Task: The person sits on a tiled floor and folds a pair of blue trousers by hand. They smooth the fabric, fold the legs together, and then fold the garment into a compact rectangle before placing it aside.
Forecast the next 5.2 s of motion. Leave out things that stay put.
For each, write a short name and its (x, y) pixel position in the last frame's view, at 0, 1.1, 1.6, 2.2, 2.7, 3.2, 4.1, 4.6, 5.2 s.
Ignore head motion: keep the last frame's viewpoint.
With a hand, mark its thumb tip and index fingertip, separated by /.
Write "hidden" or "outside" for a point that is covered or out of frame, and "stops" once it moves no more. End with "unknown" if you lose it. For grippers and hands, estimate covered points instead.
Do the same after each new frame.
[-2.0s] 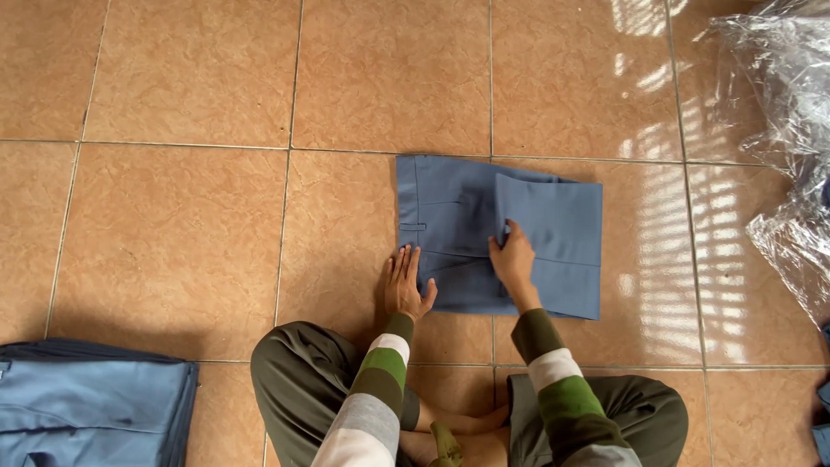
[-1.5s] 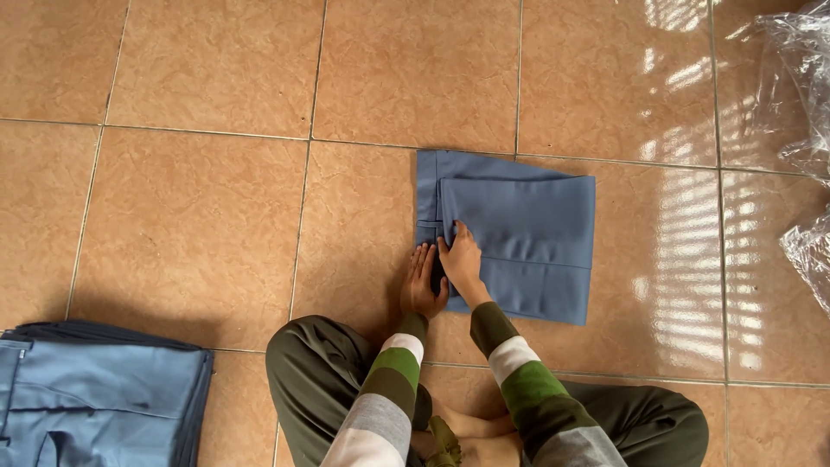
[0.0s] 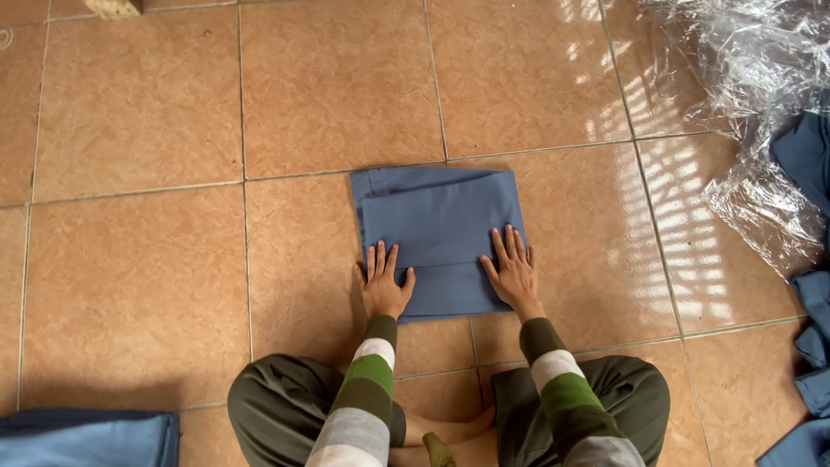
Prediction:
blue trousers: (438, 241) (436, 242) (440, 241) (439, 242) (449, 247) (546, 116) (446, 223) (443, 229) (443, 232)
left hand: (410, 270)/(396, 246) (398, 276)/(391, 251) (396, 276)/(390, 252) (397, 275)/(392, 252) (412, 279)/(395, 252) (409, 258)/(411, 251) (400, 286)/(379, 281) (427, 270)/(408, 242) (417, 272)/(396, 249)
right hand: (481, 255)/(493, 230) (487, 192)/(501, 174) (389, 254)/(387, 226) (509, 241)/(525, 232) (501, 253)/(518, 240) (566, 153)/(568, 125) (468, 303)/(446, 272) (428, 272)/(439, 243) (497, 250)/(520, 227)

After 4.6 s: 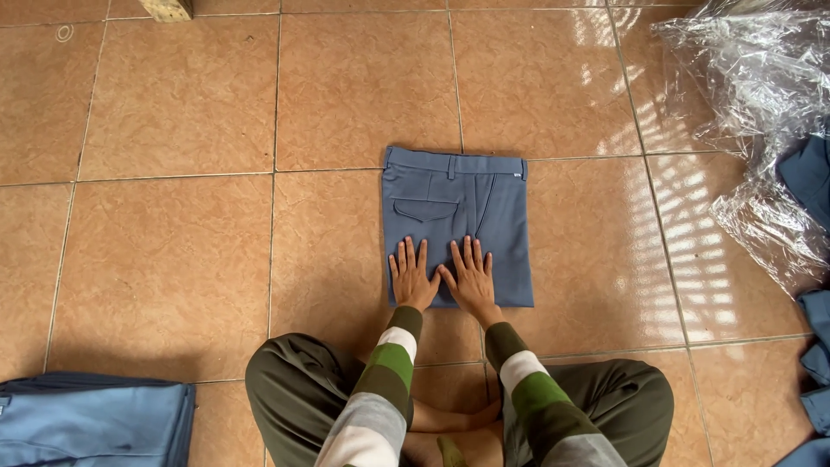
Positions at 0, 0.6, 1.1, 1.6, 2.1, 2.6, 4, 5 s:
left hand: (439, 268)/(423, 240) (429, 269)/(411, 245) (428, 276)/(420, 251) (428, 275)/(421, 252) (428, 274)/(422, 252) (428, 277)/(420, 254) (426, 275)/(418, 251) (401, 282)/(370, 253)
right hand: (440, 268)/(452, 242) (508, 251)/(530, 231) (423, 260)/(428, 230) (475, 225)/(488, 198) (489, 204)/(509, 181) (425, 236)/(437, 205) (484, 223)/(506, 207) (496, 279)/(524, 260)

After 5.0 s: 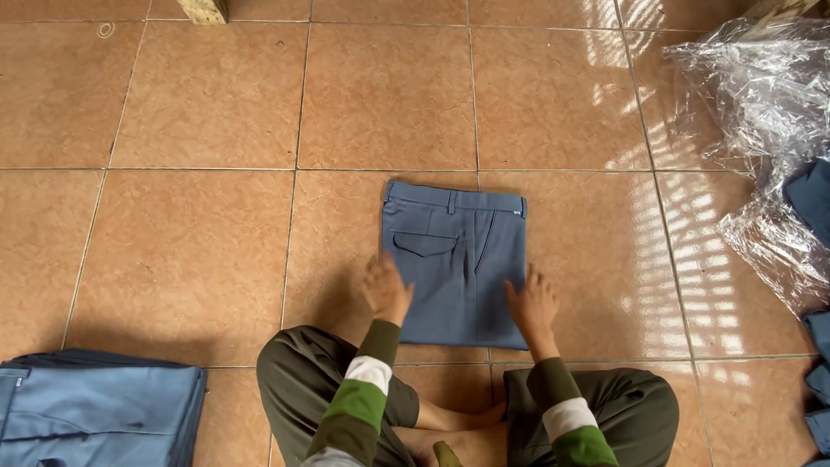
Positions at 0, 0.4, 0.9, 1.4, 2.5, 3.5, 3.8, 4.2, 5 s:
blue trousers: (455, 266) (455, 266) (455, 266) (455, 266) (444, 244) (78, 411) outside (125, 443) (96, 450)
left hand: (411, 282)/(383, 251) (448, 288)/(440, 259) (454, 238)/(445, 214) (380, 238)/(360, 239) (395, 218)/(369, 212) outside outside outside outside
right hand: (504, 282)/(532, 266) (471, 291)/(484, 260) (454, 241)/(463, 218) (533, 252)/(540, 243) (497, 216)/(509, 218) (129, 318)/(153, 301) (84, 396)/(91, 346) (193, 366)/(187, 335) (142, 444)/(112, 421)

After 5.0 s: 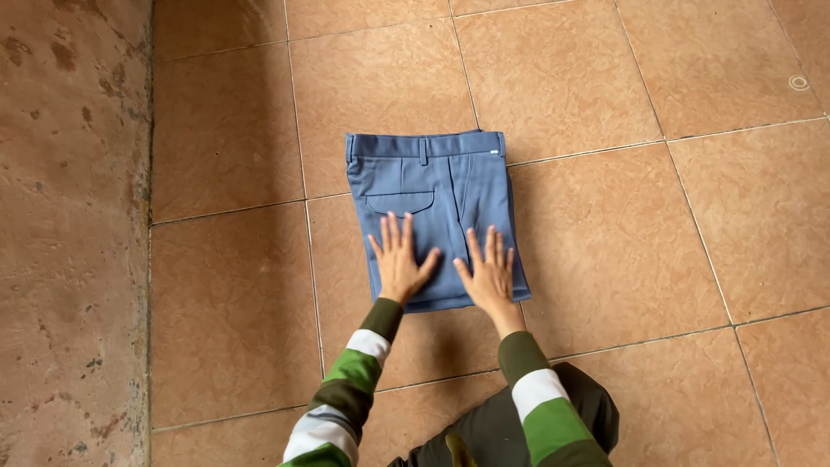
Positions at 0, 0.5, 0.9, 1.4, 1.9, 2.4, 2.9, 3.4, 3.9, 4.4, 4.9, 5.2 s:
left hand: (437, 251)/(408, 214) (443, 257)/(415, 222) (438, 256)/(414, 225) (593, 300)/(596, 278) outside outside outside outside outside outside outside outside
right hand: (458, 261)/(471, 231) (455, 262)/(465, 237) (474, 265)/(489, 245) (609, 331)/(660, 318) outside outside outside outside outside outside outside outside

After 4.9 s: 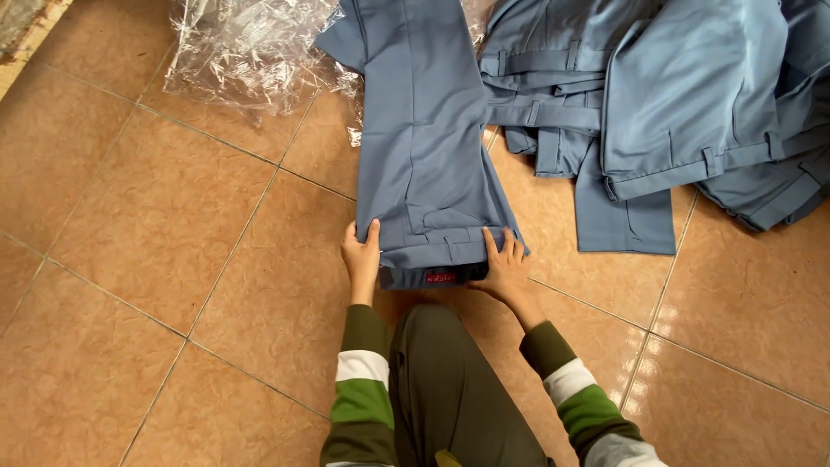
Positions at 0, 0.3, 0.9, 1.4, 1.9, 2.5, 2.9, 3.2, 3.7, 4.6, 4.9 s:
blue trousers: (421, 143) (425, 143) (306, 195) (139, 389) (135, 422) (144, 432) outside (128, 460) outside (135, 460) outside
left hand: (379, 220)/(367, 219) (410, 252)/(376, 260) (248, 280)/(211, 281) outside outside outside outside outside outside outside outside
right hand: (468, 287)/(486, 230) (475, 254)/(484, 218) (338, 296)/(324, 261) (275, 348)/(273, 296) (180, 461)/(85, 452) (197, 395)/(157, 389) outside (199, 457)/outside outside outside/(117, 466) outside

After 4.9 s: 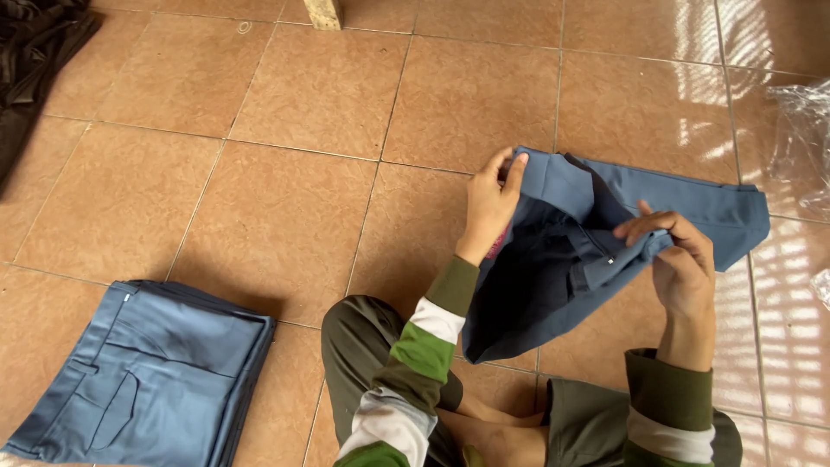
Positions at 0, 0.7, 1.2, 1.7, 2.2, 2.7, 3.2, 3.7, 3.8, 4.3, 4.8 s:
blue trousers: (597, 227) (596, 231) (590, 240) (596, 240) (599, 241) (607, 235) (608, 236) (609, 238) stops
left hand: (524, 158)/(525, 163) (560, 199)/(562, 174) (579, 225)/(571, 184) (563, 219)/(573, 202) (574, 214)/(588, 197) (524, 202)/(543, 162) (551, 193)/(545, 175) (585, 217)/(584, 217) (583, 215)/(581, 214) (578, 225)/(593, 226) (600, 242)/(621, 228)
right hand: (655, 244)/(640, 238) (615, 236)/(587, 190) (596, 233)/(599, 186) (616, 220)/(613, 197) (587, 236)/(592, 229) (662, 278)/(661, 250) (646, 289)/(660, 282) (620, 297)/(632, 275) (615, 295)/(624, 275) (611, 248)/(622, 237) (621, 245)/(640, 233)

